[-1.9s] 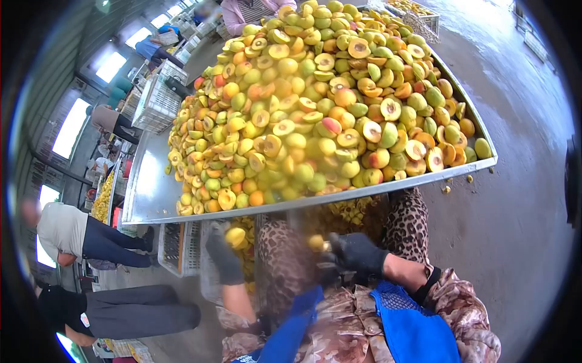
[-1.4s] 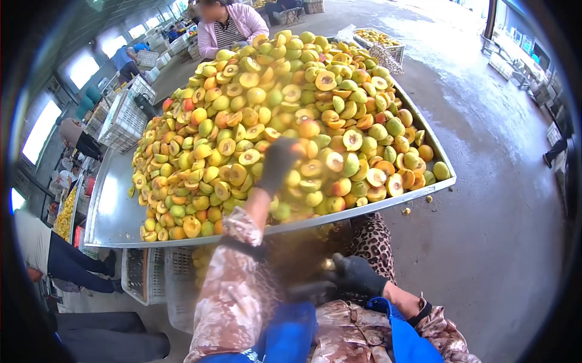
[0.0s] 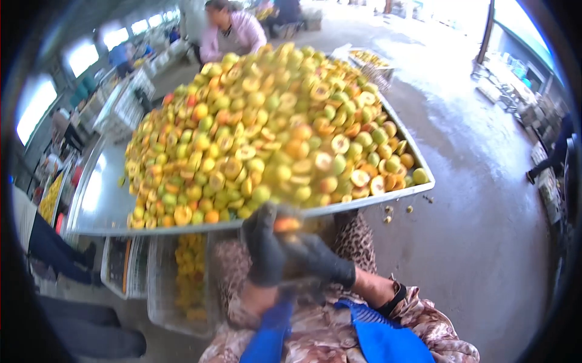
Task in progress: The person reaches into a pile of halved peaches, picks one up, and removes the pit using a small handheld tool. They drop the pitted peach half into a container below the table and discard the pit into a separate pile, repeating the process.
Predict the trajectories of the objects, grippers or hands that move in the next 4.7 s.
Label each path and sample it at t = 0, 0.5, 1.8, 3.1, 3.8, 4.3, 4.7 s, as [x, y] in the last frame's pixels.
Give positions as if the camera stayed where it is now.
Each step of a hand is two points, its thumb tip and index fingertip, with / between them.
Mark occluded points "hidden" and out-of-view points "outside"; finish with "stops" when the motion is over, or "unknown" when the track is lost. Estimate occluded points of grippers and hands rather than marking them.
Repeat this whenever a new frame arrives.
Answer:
small pitting knife: [289, 238] [270, 255] [291, 215] [290, 239] [222, 259] [213, 262] [250, 263]
red-blushed peach half: [286, 224] [193, 241] hidden hidden hidden hidden hidden
yellow peach half: hidden hidden [274, 203] [259, 218] [202, 250] [196, 254] [229, 299]
left hand: [263, 203]/[286, 216] [176, 223]/[185, 222] [253, 188]/[276, 183] [227, 206]/[253, 200] [180, 236]/[200, 236] [173, 239]/[192, 244] [209, 272]/[233, 278]
right hand: [287, 247]/[281, 231] [279, 269]/[280, 262] [283, 224]/[279, 218] [278, 253]/[284, 236] [213, 270]/[221, 252] [206, 272]/[206, 257] [242, 296]/[235, 279]

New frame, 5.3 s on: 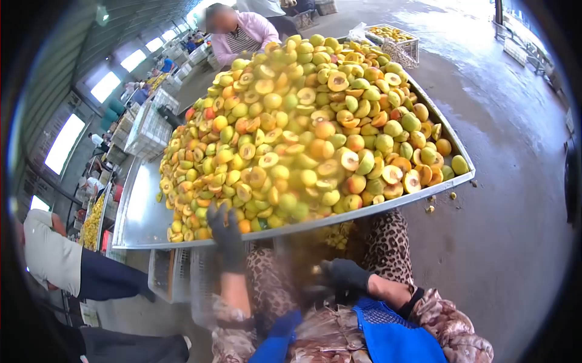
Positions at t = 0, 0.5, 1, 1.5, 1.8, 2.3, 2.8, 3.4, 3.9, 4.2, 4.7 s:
small pitting knife: [316, 270] [357, 245] [376, 224] [310, 201] [277, 210] [295, 210] [296, 216] [279, 217] [286, 239] [289, 250] [343, 253]
large yellow peach half: [337, 81] [336, 79] [332, 90] [295, 195] [268, 202] [279, 203] [289, 201] [277, 203] [282, 222] [211, 234] hidden
left hand: [232, 213]/[225, 205] [338, 83]/[327, 68] [336, 82]/[331, 79] [264, 187]/[287, 174] [238, 199]/[256, 185] [248, 192]/[270, 188] [260, 185]/[280, 184] [248, 185]/[271, 187] [256, 188]/[280, 205] [197, 219]/[208, 213] [335, 132]/[329, 122]
right hand: [316, 281]/[323, 274] [352, 255]/[358, 251] [375, 231]/[372, 221] [306, 210]/[309, 208] [273, 222]/[279, 218] [293, 221]/[297, 211] [289, 225]/[290, 224] [275, 222]/[275, 226] [275, 228]/[271, 223] [298, 258]/[297, 253] [344, 261]/[353, 260]

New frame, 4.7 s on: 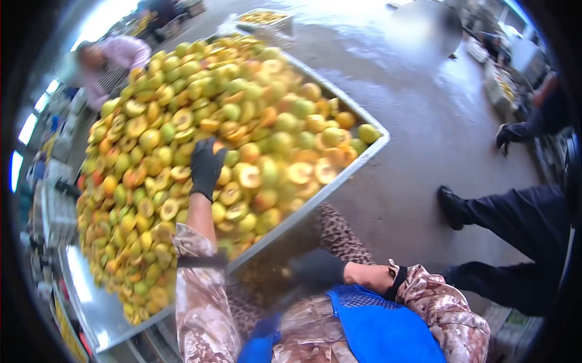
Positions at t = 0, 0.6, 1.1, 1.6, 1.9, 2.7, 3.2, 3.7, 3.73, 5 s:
small pitting knife: [287, 271] [278, 243] [240, 228] [240, 224] [243, 246] [268, 269] [280, 279] [252, 278] [249, 275] [212, 318]
orange-red peach half: [219, 148] [189, 171] [219, 230] [220, 241] [222, 244] [238, 308] [175, 318] hidden hidden hidden
yellow-orange peach half: hidden hidden hidden hidden hidden hidden hidden [168, 240] [166, 244] [189, 328]
left hand: [224, 150]/[214, 140] [170, 177]/[172, 162] [191, 234]/[208, 211] [190, 239]/[210, 222] [195, 245]/[211, 228] [207, 291]/[233, 291] [155, 308]/[153, 301] [173, 239]/[161, 235] [174, 242]/[162, 238] [167, 330]/[177, 312]
right hand: [293, 278]/[301, 272] [273, 253]/[281, 245] [237, 243]/[243, 240] [236, 240]/[240, 230] [241, 259]/[241, 252] [254, 307]/[237, 297] [282, 286]/[283, 276] [252, 292]/[249, 281] [245, 289]/[241, 277] [212, 332]/[197, 311]

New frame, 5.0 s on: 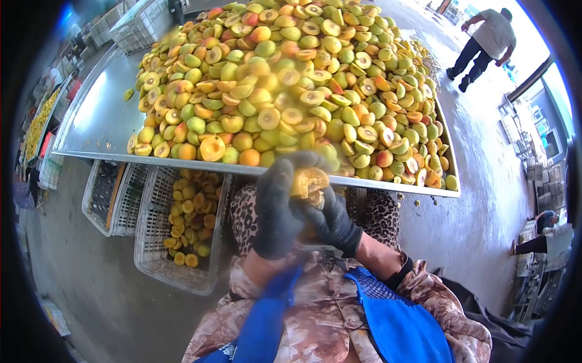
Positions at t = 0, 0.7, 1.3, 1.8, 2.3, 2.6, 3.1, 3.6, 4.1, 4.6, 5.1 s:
small pitting knife: [315, 198] [395, 211] [372, 205] [358, 201] [376, 182] [376, 182] [376, 175] [374, 196] [344, 214] [376, 163] [360, 170]
yellow-orange peach half: [309, 182] [430, 205] [418, 207] [324, 174] [352, 177] [360, 176] [360, 175] [228, 175] hidden hidden hidden
yellow peach half: hidden hidden hidden hidden hidden hidden hidden hidden hidden [315, 88] [355, 155]
left hand: [278, 165]/[308, 159] [437, 176]/[427, 192] [422, 170]/[422, 185] [326, 173]/[327, 154] [347, 177]/[354, 155] [348, 183]/[362, 161] [354, 175]/[359, 158] [229, 175]/[220, 164] [271, 84]/[260, 57] [315, 96]/[318, 80] [343, 145]/[354, 141]
right hand: [298, 211]/[300, 181] [387, 218]/[380, 197] [382, 216]/[368, 194] [360, 209]/[365, 207] [383, 193]/[389, 187] [385, 193]/[389, 193] [383, 188]/[389, 186] [377, 199]/[384, 197] [343, 224]/[353, 218] [367, 173]/[370, 162] [358, 176]/[350, 171]

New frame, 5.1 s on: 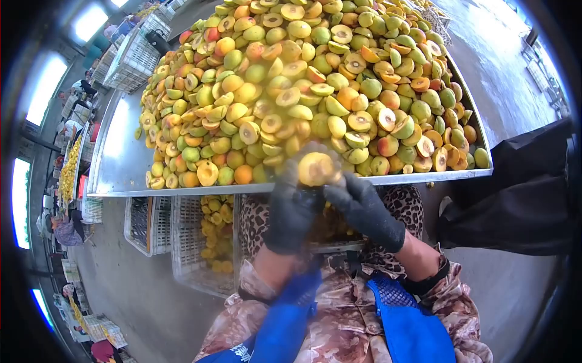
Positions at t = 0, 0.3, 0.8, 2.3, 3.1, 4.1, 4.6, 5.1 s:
small pitting knife: [336, 179] [333, 192] [337, 205] [374, 207] [405, 153] [369, 190] [368, 194] [381, 186]
yellow peach half: [316, 169] [320, 179] [335, 192] hidden hidden hidden hidden hidden
orange peach half: hidden hidden hidden [297, 63] [383, 154] [371, 174] [366, 178] [376, 172]
left hand: [291, 164]/[317, 148] [288, 167]/[318, 153] [306, 164]/[333, 185] [293, 71]/[296, 49] [383, 154]/[388, 135] [343, 143]/[374, 153] [344, 144]/[371, 158] [364, 146]/[382, 149]
right hand: [330, 189]/[326, 181] [324, 206]/[328, 191] [334, 220]/[325, 209] [368, 223]/[374, 215] [394, 152]/[387, 143] [360, 202]/[375, 191] [359, 211]/[368, 193] [377, 193]/[369, 196]

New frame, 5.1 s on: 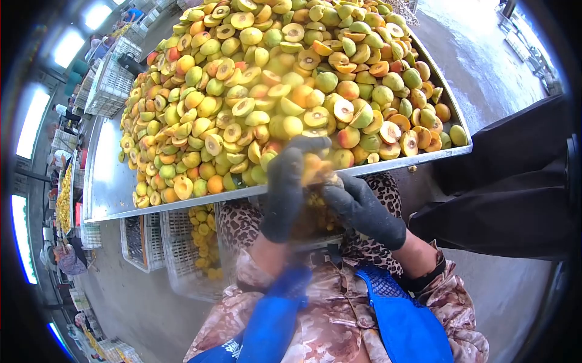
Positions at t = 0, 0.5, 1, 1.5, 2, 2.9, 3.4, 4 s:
small pitting knife: [331, 181] [323, 186] [325, 181] [326, 167] [322, 189] [345, 157] [326, 191] [329, 187]
orange peach half: [315, 169] [305, 167] [309, 163] [312, 166] [311, 184] [324, 161] [310, 175] [317, 177]
left hand: [293, 146]/[323, 144] [266, 140]/[302, 150] [273, 137]/[306, 147] [278, 143]/[316, 146] [311, 168]/[308, 160] [302, 156]/[322, 145] [282, 153]/[315, 161] [296, 155]/[317, 167]
right hand: [325, 188]/[321, 193] [320, 196]/[319, 199] [320, 195]/[318, 196] [315, 182]/[318, 161] [313, 194]/[309, 165] [327, 162]/[326, 158] [330, 204]/[337, 187] [334, 197]/[339, 188]

